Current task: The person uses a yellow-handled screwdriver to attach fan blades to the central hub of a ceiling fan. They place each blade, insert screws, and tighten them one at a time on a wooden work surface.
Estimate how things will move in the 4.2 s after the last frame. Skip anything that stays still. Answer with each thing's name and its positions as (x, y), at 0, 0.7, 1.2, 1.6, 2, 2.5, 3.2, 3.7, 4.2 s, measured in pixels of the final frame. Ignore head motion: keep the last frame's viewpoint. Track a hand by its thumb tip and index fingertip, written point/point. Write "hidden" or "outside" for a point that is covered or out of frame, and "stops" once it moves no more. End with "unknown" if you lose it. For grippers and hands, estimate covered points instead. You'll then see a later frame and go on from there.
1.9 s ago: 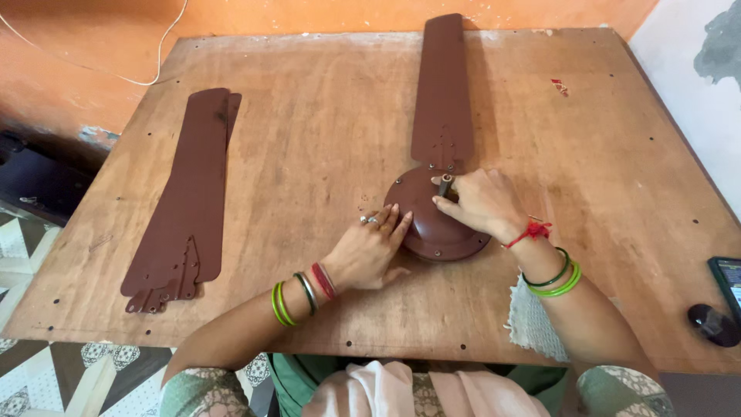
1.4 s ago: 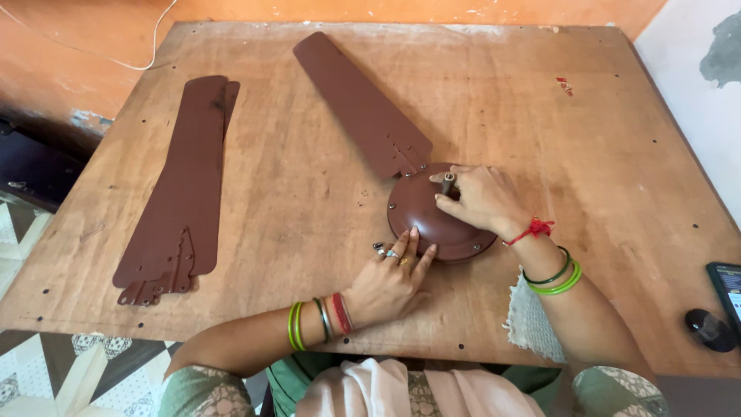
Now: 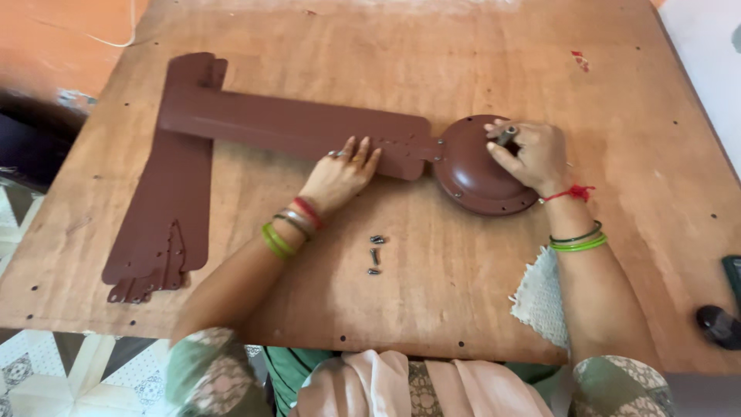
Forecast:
round brown fan motor hub: (489, 164) (444, 184) stops
long brown fan blade: (295, 131) (258, 182) (230, 164) stops
yellow-handled screwdriver: hidden (494, 102) (402, 125) (399, 129) (399, 131) (399, 132) (392, 133) stops
small metal screw: (440, 141) (395, 174) stops
left hand: (360, 170)/(371, 147) (361, 218)/(364, 182) (387, 201)/(383, 158) (390, 197)/(385, 157) stops
right hand: (491, 142)/(492, 137) (494, 91)/(498, 72) (391, 122)/(407, 105) (384, 127)/(406, 112) (383, 127)/(409, 114) (383, 129)/(409, 116) (381, 123)/(385, 106) (388, 119)/(383, 112) (377, 114)/(369, 123)

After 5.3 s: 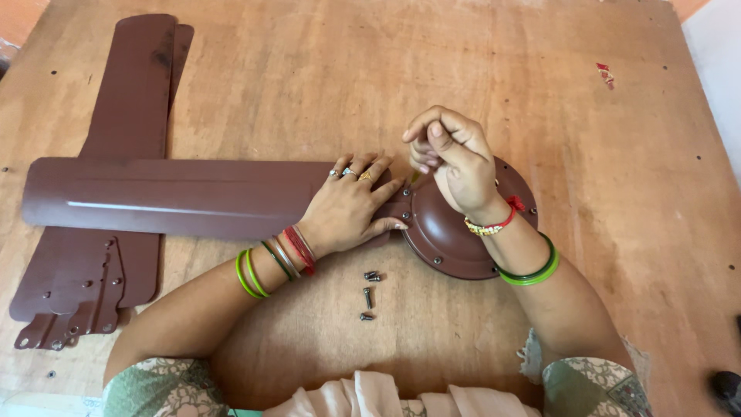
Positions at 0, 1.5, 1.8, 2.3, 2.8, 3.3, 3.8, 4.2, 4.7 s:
yellow-handled screwdriver: (421, 166) (430, 166) (417, 158) (431, 166) (439, 165) (426, 165) (422, 162) (428, 174) (427, 174)
left hand: (404, 227)/(400, 179) (405, 227)/(397, 180) (405, 227)/(398, 179) (405, 226)/(399, 178) (404, 211)/(408, 166) (408, 177)/(412, 174) (400, 177)/(413, 166) (411, 183)/(417, 174) (412, 187)/(419, 177)
right hand: (433, 123)/(413, 140) (445, 156)/(431, 149) (428, 136)/(408, 128) (448, 132)/(440, 144) (433, 130)/(421, 144) (438, 118)/(421, 125) (415, 132)/(405, 128) (448, 116)/(441, 142) (440, 115)/(442, 144)

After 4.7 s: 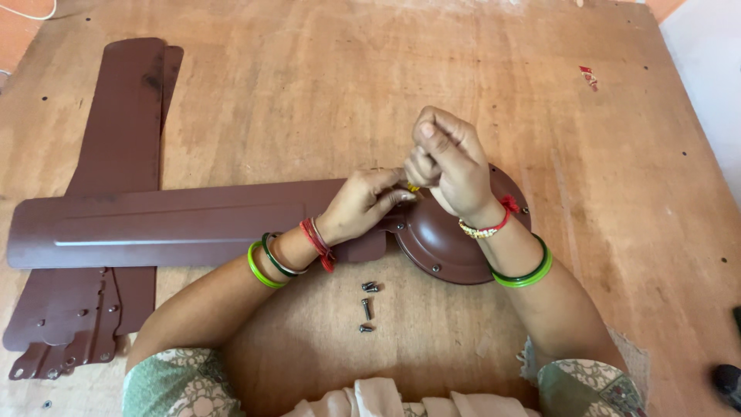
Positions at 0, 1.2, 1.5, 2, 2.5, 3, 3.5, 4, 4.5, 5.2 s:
yellow-handled screwdriver: (419, 180) (405, 170) stops
right hand: (429, 123)/(432, 150) (399, 163)/(403, 138) (399, 161)/(403, 138) (417, 152)/(397, 137) (399, 161)/(408, 141) (407, 155)/(400, 136) (402, 159)/(406, 136) (411, 154)/(400, 136) (416, 152)/(399, 127) (408, 156)/(401, 138)

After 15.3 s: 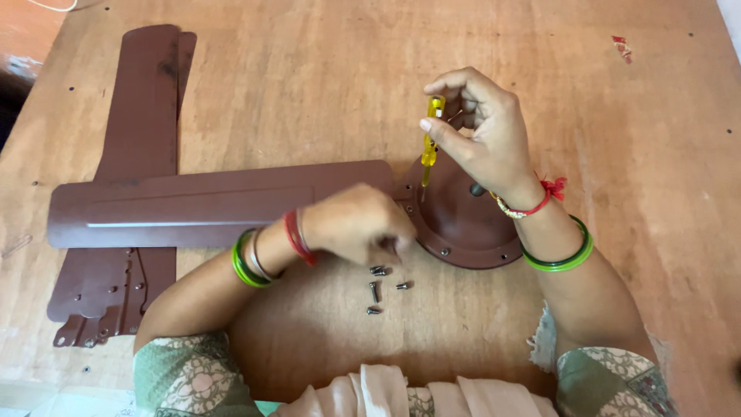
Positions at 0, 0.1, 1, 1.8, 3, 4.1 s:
yellow-handled screwdriver: (431, 144) (428, 149) (417, 163) (421, 166) stops
left hand: (392, 260)/(391, 247) (390, 227)/(382, 207) (399, 220)/(407, 170) (402, 221)/(406, 179) stops
right hand: (423, 122)/(428, 95) (419, 130)/(422, 101) (404, 151)/(420, 125) (407, 155)/(435, 133) (405, 161)/(437, 137) (408, 174)/(428, 141)

